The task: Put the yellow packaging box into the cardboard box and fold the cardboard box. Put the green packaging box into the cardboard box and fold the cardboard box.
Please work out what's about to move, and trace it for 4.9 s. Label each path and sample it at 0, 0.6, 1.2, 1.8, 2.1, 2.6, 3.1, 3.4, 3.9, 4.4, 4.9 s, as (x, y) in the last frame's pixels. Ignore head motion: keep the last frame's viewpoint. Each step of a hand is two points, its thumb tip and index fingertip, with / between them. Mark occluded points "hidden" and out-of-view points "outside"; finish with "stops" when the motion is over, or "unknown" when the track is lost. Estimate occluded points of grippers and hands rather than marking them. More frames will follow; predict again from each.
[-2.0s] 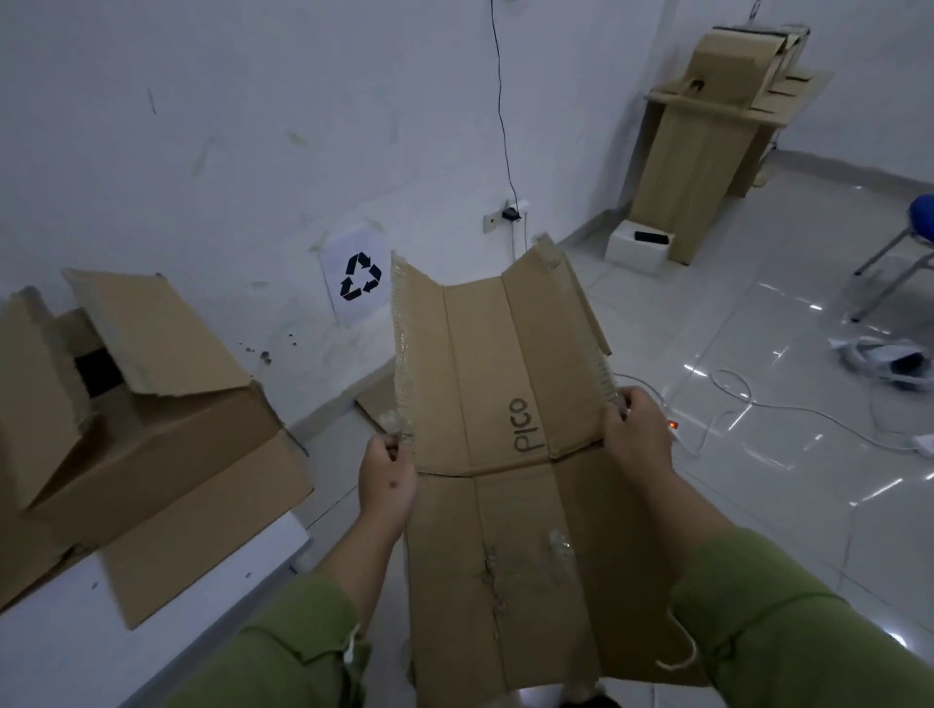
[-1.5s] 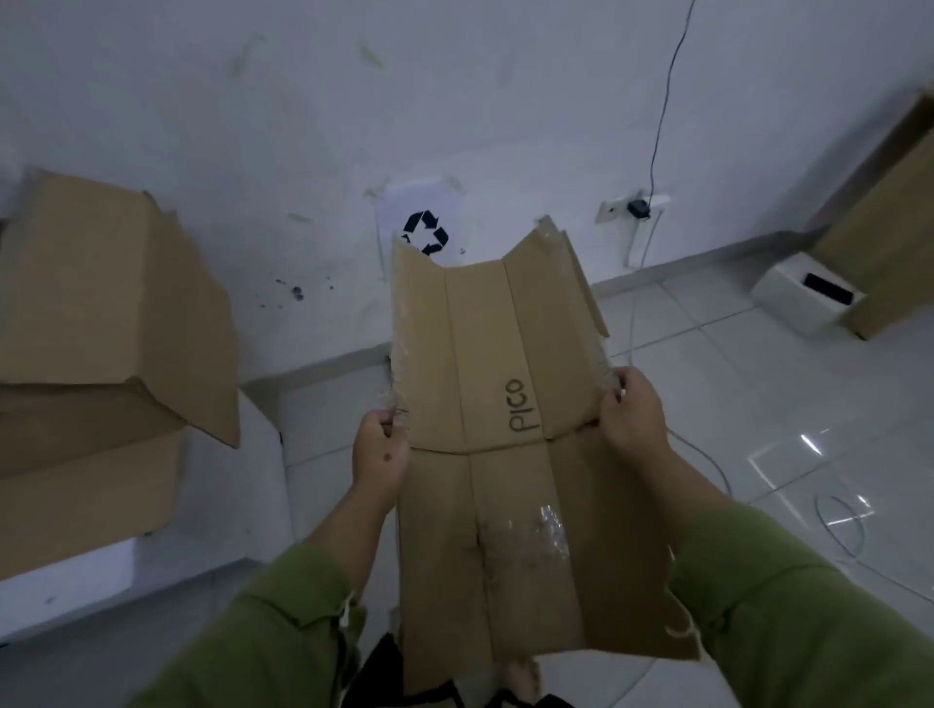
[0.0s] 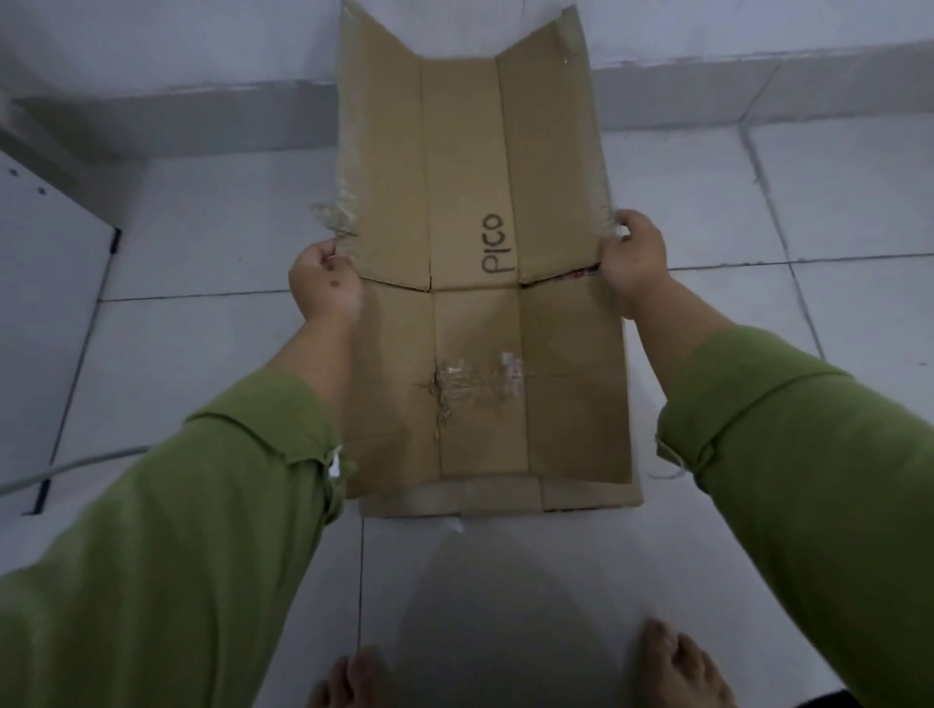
flattened cardboard box with bold PICO lettering: (477, 288) (486, 332) (481, 324) (482, 326) (481, 328) (471, 334) (471, 334) (471, 334) (471, 334) hidden hidden
left hand: (332, 254)/(341, 248) (377, 375)/(373, 380) (388, 388)/(349, 343) (502, 466)/(500, 341) (494, 483)/(497, 365) (493, 407)/(461, 306) unknown
right hand: (614, 225)/(606, 217) (587, 365)/(615, 358) (573, 359)/(605, 333) (495, 382)/(509, 304) (490, 392)/(503, 316) (479, 337)/(497, 263) unknown

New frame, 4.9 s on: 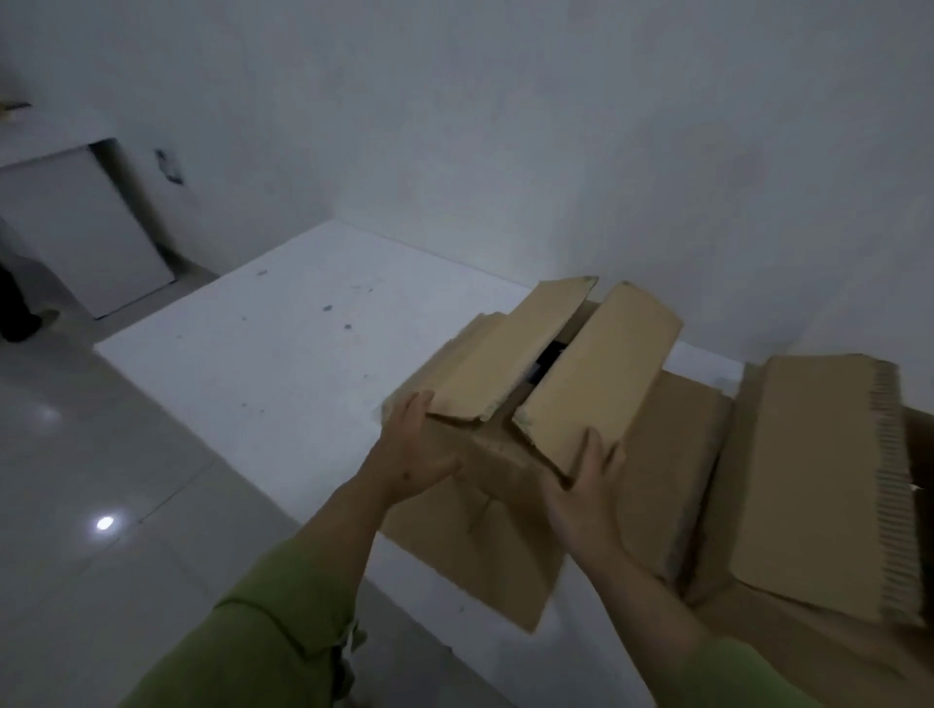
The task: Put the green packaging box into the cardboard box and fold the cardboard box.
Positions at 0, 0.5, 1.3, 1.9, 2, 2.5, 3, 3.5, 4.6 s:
cardboard box with Rio print inside: (533, 409) (474, 380) (466, 372) (461, 364) (460, 363) (455, 382) (466, 381) (467, 382) (483, 383)
left hand: (467, 456)/(429, 389) (378, 386)/(368, 349) (366, 376)/(409, 332) (306, 308)/(313, 305) (311, 312)/(313, 315) (336, 376)/(360, 310) (372, 334)/(371, 295) (370, 321)/(365, 296) (397, 274)/(421, 289)
right hand: (543, 464)/(590, 423) (426, 405)/(482, 383) (500, 430)/(554, 389) (442, 343)/(468, 335) (439, 318)/(461, 325) (431, 338)/(459, 323) (512, 284)/(537, 249) (545, 291)/(573, 269) (476, 283)/(510, 264)

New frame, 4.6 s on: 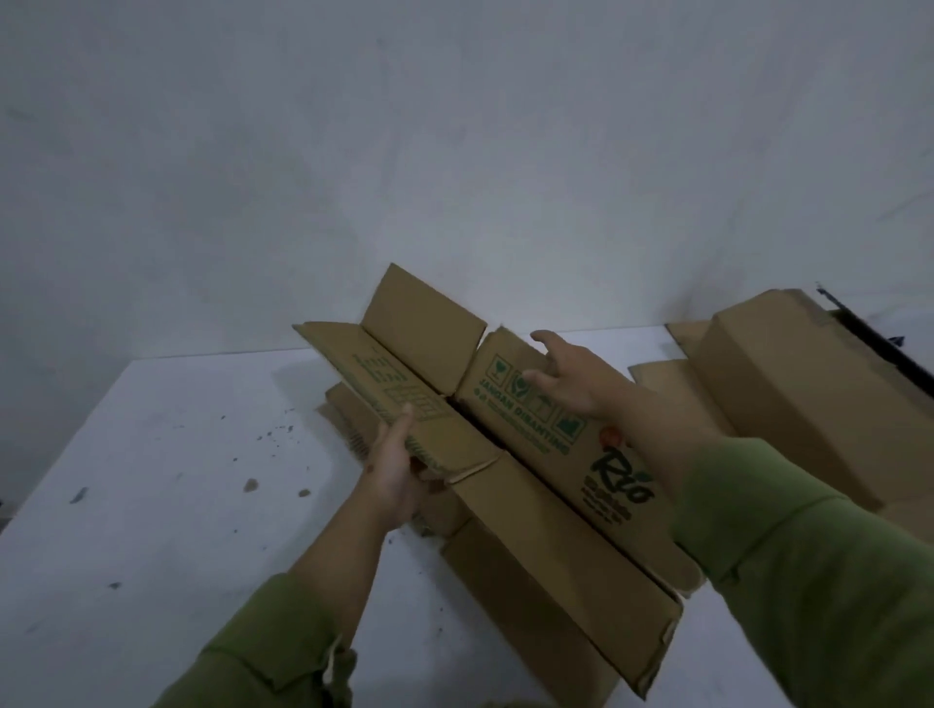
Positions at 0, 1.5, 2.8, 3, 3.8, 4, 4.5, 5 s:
cardboard box with Rio print inside: (496, 460) (441, 407) (483, 380) (488, 390) (490, 477) stops
left hand: (410, 402)/(429, 402) (285, 421)/(339, 424) unknown
right hand: (521, 369)/(529, 331) (539, 311)/(544, 326) (594, 336)/(587, 344) (593, 349)/(589, 358) (572, 457)/(598, 426) (525, 447)/(522, 410) (479, 375)/(481, 352) (477, 375)/(479, 352)

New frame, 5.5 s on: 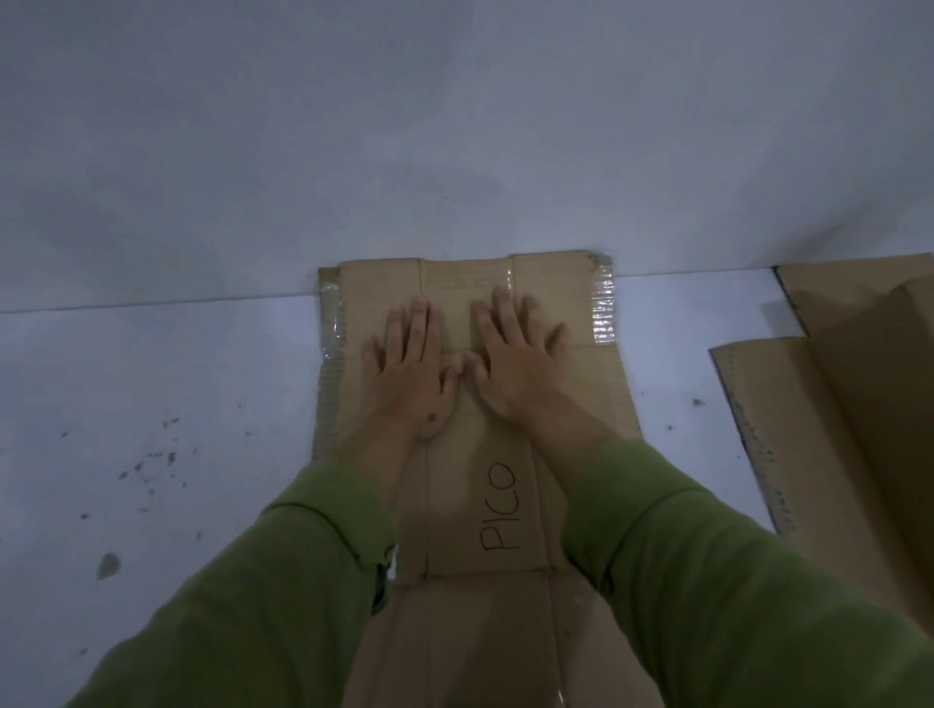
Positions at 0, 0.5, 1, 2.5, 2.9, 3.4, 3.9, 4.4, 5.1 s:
cardboard box with Rio print inside: (487, 558) (488, 572) (488, 592) (493, 629) (493, 617) outside outside hidden outside
left hand: (456, 359)/(429, 304) (458, 372)/(432, 320) (460, 503)/(430, 438) outside/(440, 674) (317, 640)/(258, 603) (318, 657)/(311, 627) outside unknown
right hand: (469, 352)/(480, 299) (472, 363)/(478, 318) (489, 500)/(505, 436) outside/(526, 654) (640, 639)/(706, 608) (713, 698)/outside outside unknown

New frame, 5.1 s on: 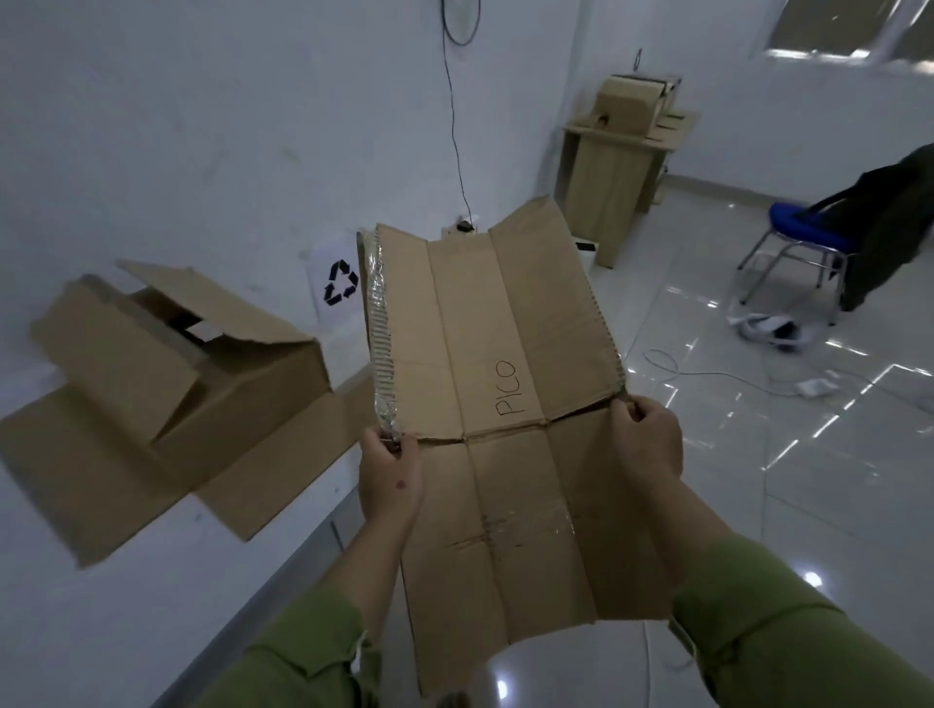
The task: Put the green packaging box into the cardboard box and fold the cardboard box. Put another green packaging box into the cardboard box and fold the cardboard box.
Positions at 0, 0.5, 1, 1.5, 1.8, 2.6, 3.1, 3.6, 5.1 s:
cardboard box with Rio print inside: (505, 431) (518, 341) (501, 302) (470, 352) (454, 394) (425, 421) (427, 418) (426, 421) (415, 411)
left hand: (402, 429)/(395, 438) (448, 331)/(447, 337) (450, 303)/(454, 306) (434, 363)/(437, 367) (424, 408)/(428, 411) (398, 433)/(394, 438) (469, 444)/(443, 437) (480, 472)/(453, 455) (452, 419)/(431, 410)
right hand: (622, 400)/(610, 406) (596, 312)/(587, 319) (553, 268)/(549, 276) (501, 323)/(502, 327) (480, 366)/(480, 372) (451, 392)/(445, 385) (466, 442)/(449, 434) (491, 455)/(462, 441) (458, 405)/(441, 395)

